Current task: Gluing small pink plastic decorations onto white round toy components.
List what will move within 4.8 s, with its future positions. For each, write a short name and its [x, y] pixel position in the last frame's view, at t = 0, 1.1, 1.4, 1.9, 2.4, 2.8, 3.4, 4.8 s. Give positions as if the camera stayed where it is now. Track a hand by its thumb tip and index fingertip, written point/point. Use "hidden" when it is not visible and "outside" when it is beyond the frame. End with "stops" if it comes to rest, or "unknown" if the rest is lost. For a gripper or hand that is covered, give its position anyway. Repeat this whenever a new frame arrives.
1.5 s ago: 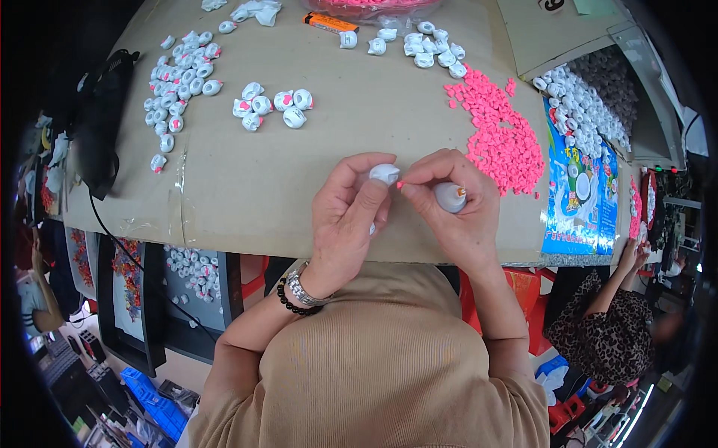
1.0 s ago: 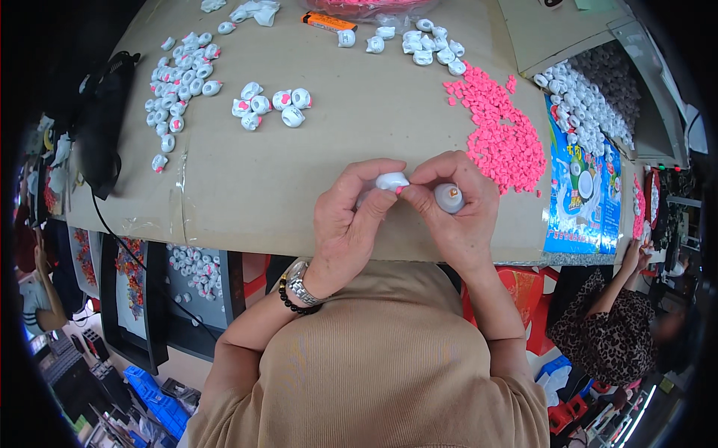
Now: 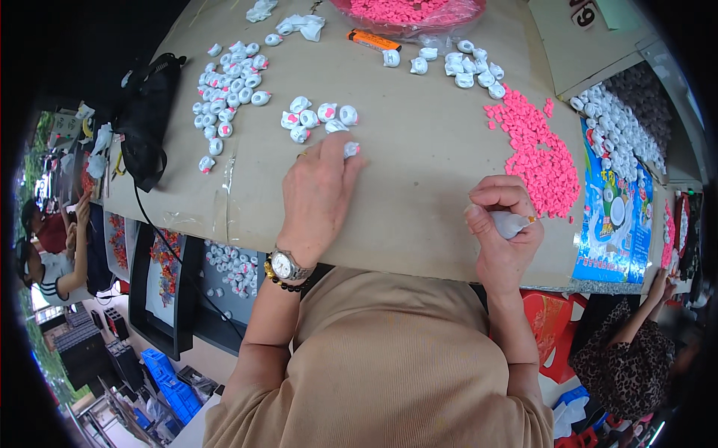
small translucent glue bottle: [508, 224] [522, 212] [536, 225] [513, 242] [507, 239] [514, 238] [509, 239] [504, 121]
left hand: [354, 159]/[348, 138] [422, 211]/[433, 178] [419, 195]/[434, 170] [420, 195]/[436, 175] stops
right hand: [468, 210]/[479, 201] [508, 218]/[535, 200] [531, 231]/[548, 213] [494, 251]/[525, 235] [489, 244]/[515, 229] [494, 244]/[523, 231] [491, 245]/[520, 232] [498, 130]/[496, 113]

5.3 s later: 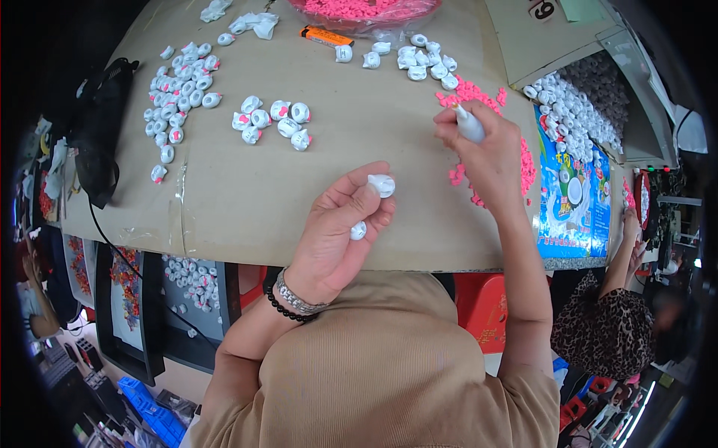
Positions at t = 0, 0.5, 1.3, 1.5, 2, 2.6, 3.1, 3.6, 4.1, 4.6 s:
small translucent glue bottle: [470, 125] [439, 195] [443, 209] [443, 206] [442, 206] [458, 203] [466, 200] [454, 182] [467, 186] [443, 192]
white round toy head: [381, 185] [377, 183] [388, 195] [389, 196] [392, 195] [368, 192] [310, 141] [320, 127] stops
white round toy head: [358, 231] [357, 229] hidden hidden hidden hidden hidden [361, 201] [377, 183] [391, 193]
small pink plastic bow: hidden [393, 196] [397, 202] [397, 203] [399, 200] [355, 167] [319, 142] [328, 132] stops
left hand: [373, 188]/[385, 166] [370, 186]/[377, 162] [385, 206]/[387, 179] [387, 206]/[388, 180] [390, 206]/[391, 177] [376, 195]/[379, 187] [321, 156]/[311, 131] [348, 172]/[371, 168] [366, 179]/[388, 170] [384, 184]/[402, 186]
right hand: [440, 131]/[444, 121] [397, 194]/[403, 185] [400, 206]/[419, 198] [401, 204]/[418, 196] [399, 200]/[412, 191] [418, 198]/[427, 188] [427, 192]/[438, 185] [441, 191]/[453, 150] [459, 194]/[475, 169] [443, 201]/[455, 177]

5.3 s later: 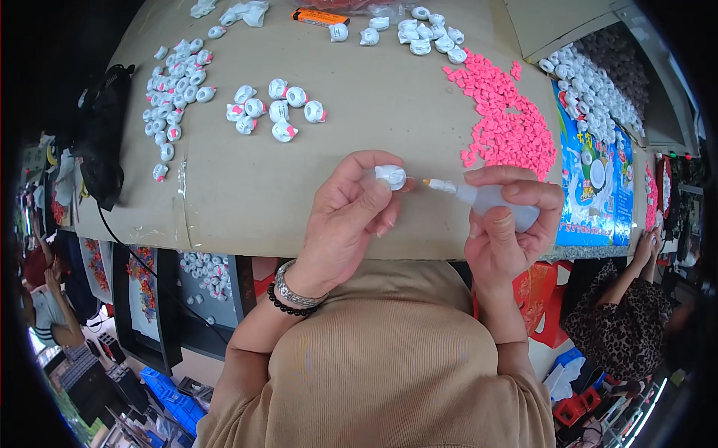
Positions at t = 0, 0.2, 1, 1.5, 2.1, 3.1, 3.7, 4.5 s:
small translucent glue bottle: [497, 204] [488, 207] [489, 207] [488, 207] [521, 134] [448, 69] [437, 62] [448, 158]
white round toy head: [390, 177] [392, 179] [393, 181] [393, 178] [389, 178] [394, 180] [395, 180] [370, 159]
left hand: [387, 177]/[398, 163] [389, 181]/[399, 165] [392, 183]/[396, 167] [391, 183]/[397, 165] [386, 181]/[393, 167] [393, 185]/[398, 168] [392, 184]/[400, 167] [369, 168]/[371, 145]
right hand: [499, 208]/[513, 191] [486, 217]/[505, 198] [481, 214]/[505, 201] [479, 214]/[504, 201] [497, 137]/[525, 114] [447, 76]/[450, 64] [435, 77]/[439, 59] [406, 170]/[416, 158]

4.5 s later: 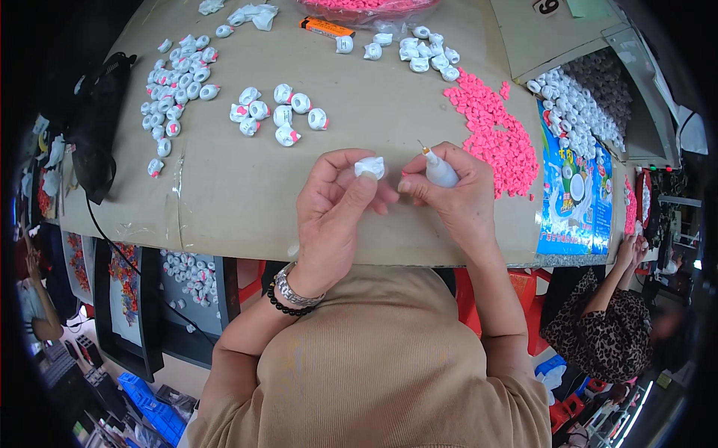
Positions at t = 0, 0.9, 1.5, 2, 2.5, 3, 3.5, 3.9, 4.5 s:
small translucent glue bottle: [440, 170] [432, 204] [444, 208] [447, 198] [445, 203] [444, 208] [449, 202] [462, 192] [454, 188]
white round toy head: [369, 168] [366, 178] [390, 193] [395, 201] [389, 194] [391, 200] [386, 188] [376, 194] [314, 120]
small pink plastic bow: hidden [389, 199] [399, 200] [403, 208] [397, 202] [400, 205] [391, 194] [376, 194] hidden
left hand: [369, 176]/[370, 155] [368, 187]/[366, 164] [387, 202]/[386, 179] [390, 205]/[393, 186] [387, 200]/[392, 178] [388, 203]/[387, 181] [380, 187]/[397, 177] [368, 179]/[388, 195] [308, 90]/[297, 54]
right hand: [401, 180]/[410, 169] [396, 203]/[401, 192] [398, 208]/[415, 197] [401, 208]/[418, 199] [400, 208]/[411, 190] [398, 206]/[413, 192] [407, 200]/[415, 188] [423, 188]/[434, 182] [418, 183]/[427, 182]

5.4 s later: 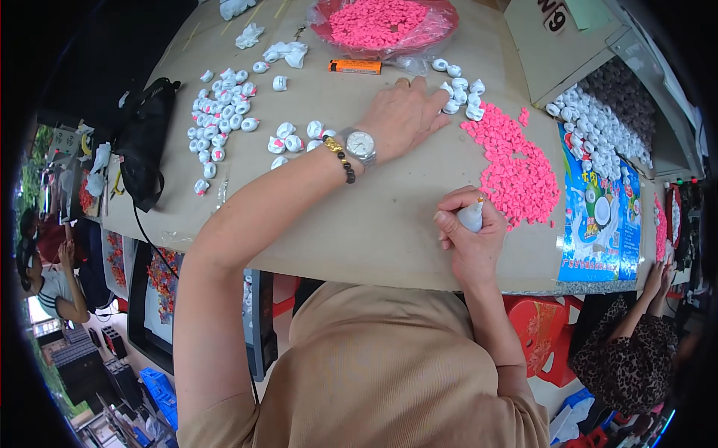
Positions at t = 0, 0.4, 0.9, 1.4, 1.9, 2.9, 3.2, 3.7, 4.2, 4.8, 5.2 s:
small translucent glue bottle: [470, 216] [477, 217] [468, 208] [479, 217] [475, 234] [477, 231] [477, 232] [524, 201] [500, 137] [500, 137] [472, 216]
white round toy head: hidden [421, 107] [393, 199] [399, 203] [404, 208] [404, 208] [404, 207] [402, 210] [404, 218] [401, 211] [401, 211]
handful of white round toy heads: hidden [414, 139] [385, 233] [383, 242] [387, 251] [388, 252] [388, 252] [386, 255] [381, 263] [383, 256] [378, 240]
left hand: [442, 121]/[434, 99] [442, 116]/[426, 126] [380, 178]/[406, 204] [384, 198]/[411, 191] [395, 208]/[416, 195] [395, 209]/[413, 194] [397, 210]/[412, 193] [398, 213]/[413, 200] [399, 221]/[413, 206] [396, 214]/[411, 199] [402, 222]/[405, 198]
right hand: [436, 213]/[445, 210] [444, 212]/[454, 208] [460, 217]/[467, 184] [471, 224]/[491, 207] [470, 243]/[486, 233] [472, 238]/[486, 229] [470, 239]/[487, 232] [507, 205]/[534, 183] [489, 147]/[493, 136] [484, 143]/[489, 135] [429, 215]/[435, 207]

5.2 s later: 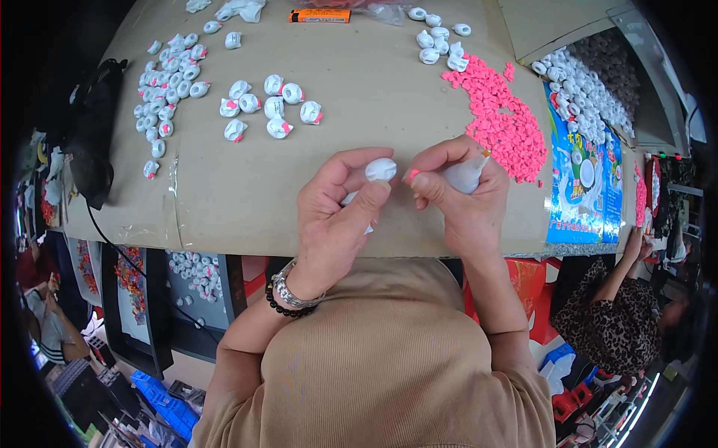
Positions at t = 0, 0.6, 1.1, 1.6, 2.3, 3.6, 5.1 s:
small translucent glue bottle: [464, 175] [452, 176] [450, 180] [475, 168] [435, 240] [419, 243] [455, 183]
white round toy head: [380, 170] [397, 180] [397, 175] [360, 145] [335, 134] [333, 143] [396, 178]
handful of white round toy heads: [355, 206] [362, 202] [368, 211] [343, 200] [323, 197] [321, 203] [360, 198]
small pink plastic bow: [413, 174] [407, 186] [405, 184] [401, 225] [401, 224] hidden [413, 187]
left hand: [383, 184]/[384, 155] [399, 194]/[400, 164] [397, 184]/[407, 159] [352, 143]/[373, 136] [326, 137]/[347, 125] [326, 146]/[346, 129] [397, 190]/[396, 160]
right hand: [415, 174]/[421, 164] [412, 185]/[426, 175] [417, 183]/[432, 172] [433, 169]/[442, 159] [428, 234]/[418, 225] [418, 232]/[408, 223] [411, 191]/[428, 177]

